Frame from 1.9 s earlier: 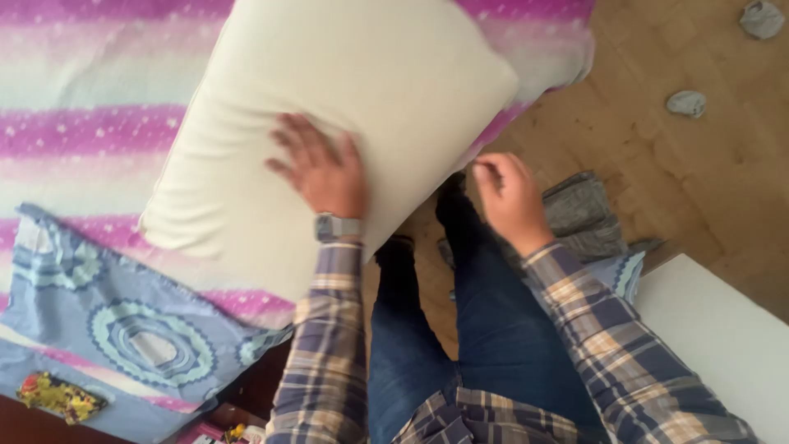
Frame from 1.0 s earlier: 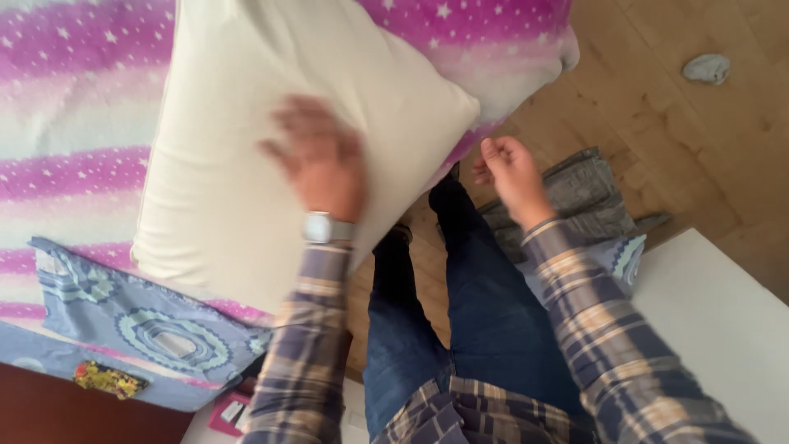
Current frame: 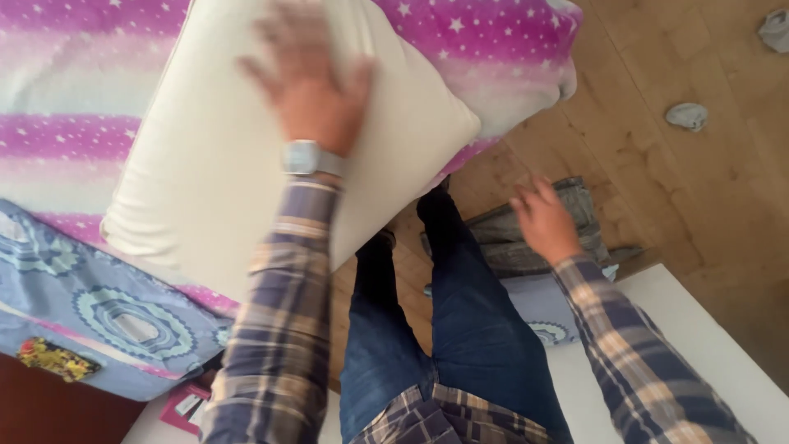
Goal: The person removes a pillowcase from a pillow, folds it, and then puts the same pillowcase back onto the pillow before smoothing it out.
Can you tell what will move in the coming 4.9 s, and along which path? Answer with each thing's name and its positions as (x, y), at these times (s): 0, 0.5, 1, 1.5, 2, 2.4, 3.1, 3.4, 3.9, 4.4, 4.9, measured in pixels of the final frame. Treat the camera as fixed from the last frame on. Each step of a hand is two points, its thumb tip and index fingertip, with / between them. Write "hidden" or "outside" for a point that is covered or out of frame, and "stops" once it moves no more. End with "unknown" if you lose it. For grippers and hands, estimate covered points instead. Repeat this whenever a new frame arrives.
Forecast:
blue patterned pillowcase: (105, 302) (105, 302) (105, 302) (105, 302) (105, 302) (105, 302) (108, 304) (95, 328) (154, 297) (128, 315) (125, 324)
left hand: (368, 62)/(308, 5) (446, 263)/(449, 247) (325, 234)/(277, 207) (298, 352)/(300, 344) (230, 360)/(232, 356) (183, 353)/(181, 354) (46, 355)/(34, 353) (92, 346)/(64, 344) (161, 345)/(135, 330) (86, 368)/(84, 366) (82, 370)/(79, 370)
right hand: (515, 203)/(518, 188) (352, 199)/(343, 155) (544, 270)/(551, 258) (446, 283)/(451, 271) (267, 350)/(277, 338) (145, 305)/(146, 284) (213, 322)/(228, 322) (167, 300)/(166, 284) (137, 255)/(133, 253) (179, 285)/(185, 281) (195, 322)/(199, 314)

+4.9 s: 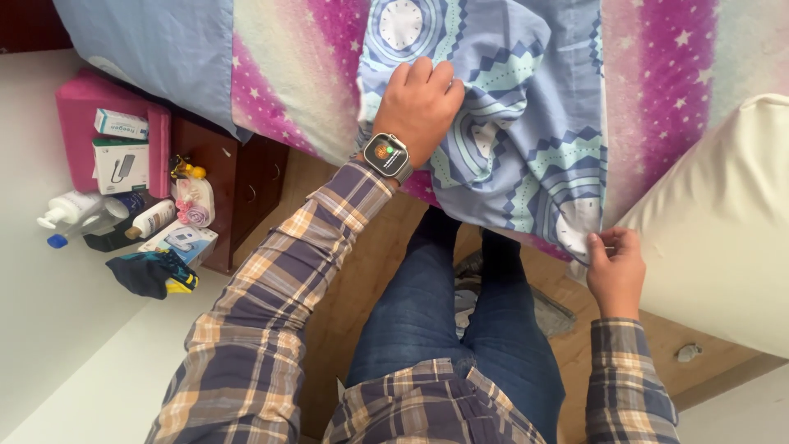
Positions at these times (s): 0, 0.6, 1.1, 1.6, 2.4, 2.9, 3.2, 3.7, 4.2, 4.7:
cream pillow: (727, 234) (727, 234) (727, 234) (727, 234) outside outside outside outside stops
blue patterned pillowcase: (499, 111) (511, 112) (512, 108) (583, 115) (562, 113) (562, 126) (552, 127) (557, 135) (534, 141) (533, 127)
left hand: (446, 97)/(446, 92) (537, 150)/(538, 145) (625, 122)/(597, 102) (762, 92)/(768, 56) (599, 216)/(595, 206) (597, 232)/(593, 222) (565, 231)/(576, 223) (584, 245)/(590, 214) (445, 184)/(406, 189) (350, 110)/(335, 100)
right hand: (593, 235)/(605, 236) (597, 253)/(606, 254) (609, 295)/(609, 282) outside outside outside outside (727, 230)/(727, 224) (596, 258)/(596, 244) (581, 246)/(578, 241)

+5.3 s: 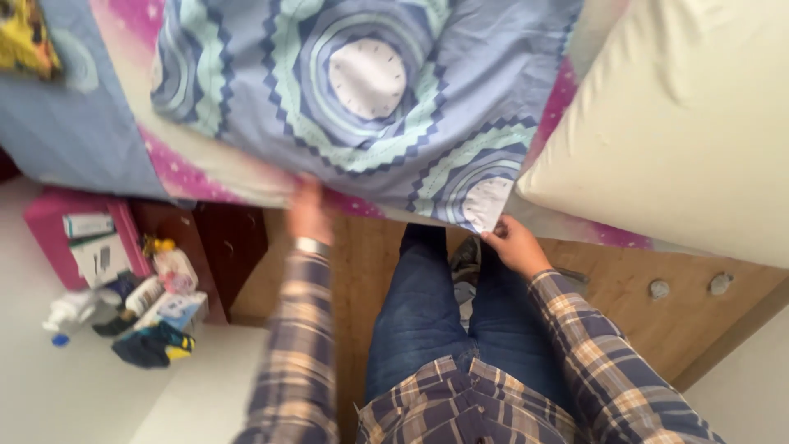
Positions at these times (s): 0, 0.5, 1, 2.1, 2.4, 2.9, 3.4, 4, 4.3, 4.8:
cream pillow: (684, 130) (684, 130) (744, 110) (732, 109) (714, 132) (710, 114) (703, 107) (664, 117) (669, 114) (672, 106)
blue patterned pillowcase: (376, 92) (390, 83) (402, 73) (403, 74) (400, 75) (407, 70) (404, 88) (408, 105) (414, 104) (429, 110)
left hand: (308, 176)/(312, 185) (448, 191)/(444, 204) (574, 84)/(552, 77) (547, 79)/(535, 81) (536, 70)/(522, 53) (609, 56)/(608, 44) (514, 209)/(493, 203) (481, 225)/(467, 235) (520, 257)/(507, 258) (594, 260)/(579, 256)
right hand: (483, 231)/(487, 219) (660, 154)/(661, 153) (732, 31)/outside (737, 18)/outside (605, 95)/(640, 53) (576, 82)/(579, 49) (613, 238)/(620, 230) (569, 206)/(528, 204) (564, 197)/(511, 208) (539, 206)/(518, 213)

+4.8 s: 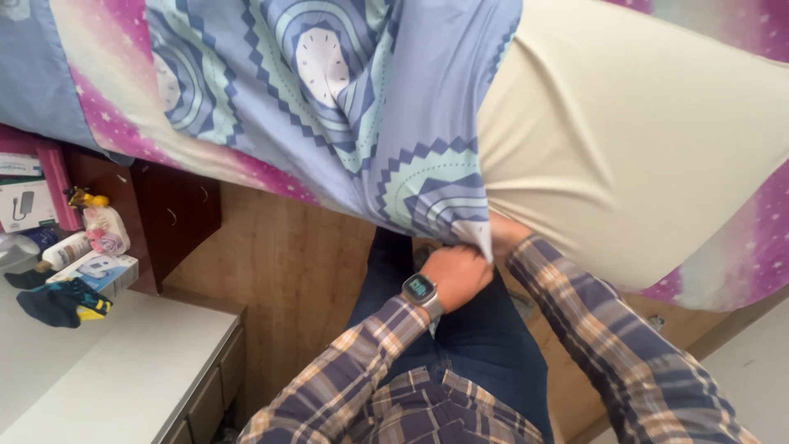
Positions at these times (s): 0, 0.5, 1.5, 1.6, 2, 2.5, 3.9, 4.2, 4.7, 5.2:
cream pillow: (586, 136) (596, 141) (625, 168) (617, 173) (606, 172) (633, 166) (542, 118) (520, 120) (588, 89) (587, 80)
blue patterned pillowcase: (345, 99) (351, 73) (398, 102) (391, 101) (389, 111) (410, 129) (347, 36) (341, 58) (377, 23) outside
left hand: (491, 271)/(481, 266) (486, 145)/(470, 139) (593, 205)/(616, 175) (540, 239)/(544, 210) (465, 233)/(443, 225) (539, 282)/(537, 267) (377, 196)/(382, 184) (389, 195)/(376, 185) (493, 74)/(486, 74) outside
right hand: (453, 213)/(436, 218) (575, 55)/outside (572, 148)/(579, 146) (589, 153)/(620, 119) (519, 252)/(483, 250) (513, 246)/(500, 249) (485, 357)/(486, 337) (579, 190)/(590, 166) (518, 130)/(518, 90) outside

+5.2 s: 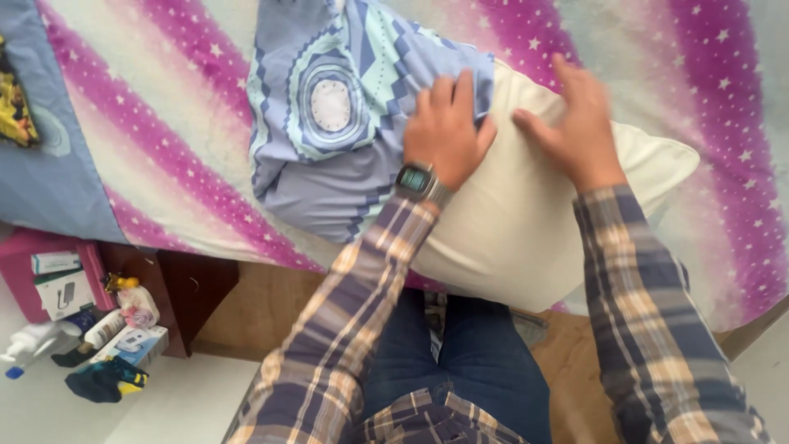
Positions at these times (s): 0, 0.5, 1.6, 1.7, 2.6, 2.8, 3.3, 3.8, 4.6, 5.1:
cream pillow: (524, 185) (586, 208) (553, 209) (548, 211) (547, 238) (561, 234) (564, 244) (589, 340) (436, 374) (436, 374)
blue patterned pillowcase: (351, 117) (392, 131) (405, 165) (402, 167) (403, 175) (415, 175) (418, 173) (342, 205) (326, 192) (355, 204)
left hand: (491, 120)/(467, 70) (589, 150)/(590, 146) (409, 286)/(384, 273) (403, 275)/(386, 263) (443, 293)/(428, 290) (470, 302)/(467, 300) (438, 304)/(422, 278) (428, 269)/(431, 258) (396, 280)/(365, 261) (430, 324)/(430, 311)
right hand: (526, 112)/(556, 69) (507, 165)/(505, 157) (558, 278)/(588, 273) (563, 281)/(579, 264) (470, 272)/(448, 267) (477, 268)/(462, 263) (554, 182)/(593, 149) (569, 441)/outside (423, 240)/(413, 241) (481, 277)/(492, 270)

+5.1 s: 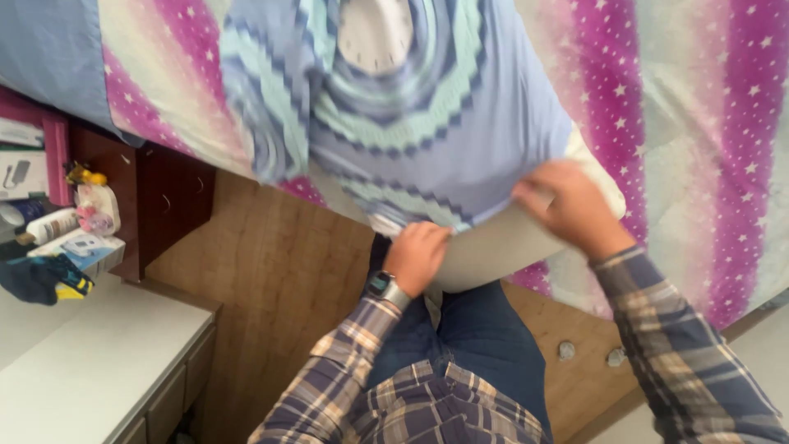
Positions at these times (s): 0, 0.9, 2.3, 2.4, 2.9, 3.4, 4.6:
cream pillow: (512, 228) (508, 224) (438, 188) (438, 188) (438, 188) (460, 194) (546, 225)
blue patterned pillowcase: (401, 105) (406, 104) (380, 48) (379, 50) (396, 70) (413, 78) (415, 66)
left hand: (447, 249)/(450, 236) (401, 243)/(395, 238) (409, 160)/(383, 120) (410, 146)/(393, 110) (434, 209)/(432, 201) (410, 201)/(418, 187) (408, 210)/(406, 192)
right hand: (517, 201)/(529, 196) (566, 120)/(576, 119) (463, 108)/(448, 89) (469, 107)/(455, 103) (479, 175)/(467, 156) (555, 160)/(544, 150) (420, 290)/(430, 276)

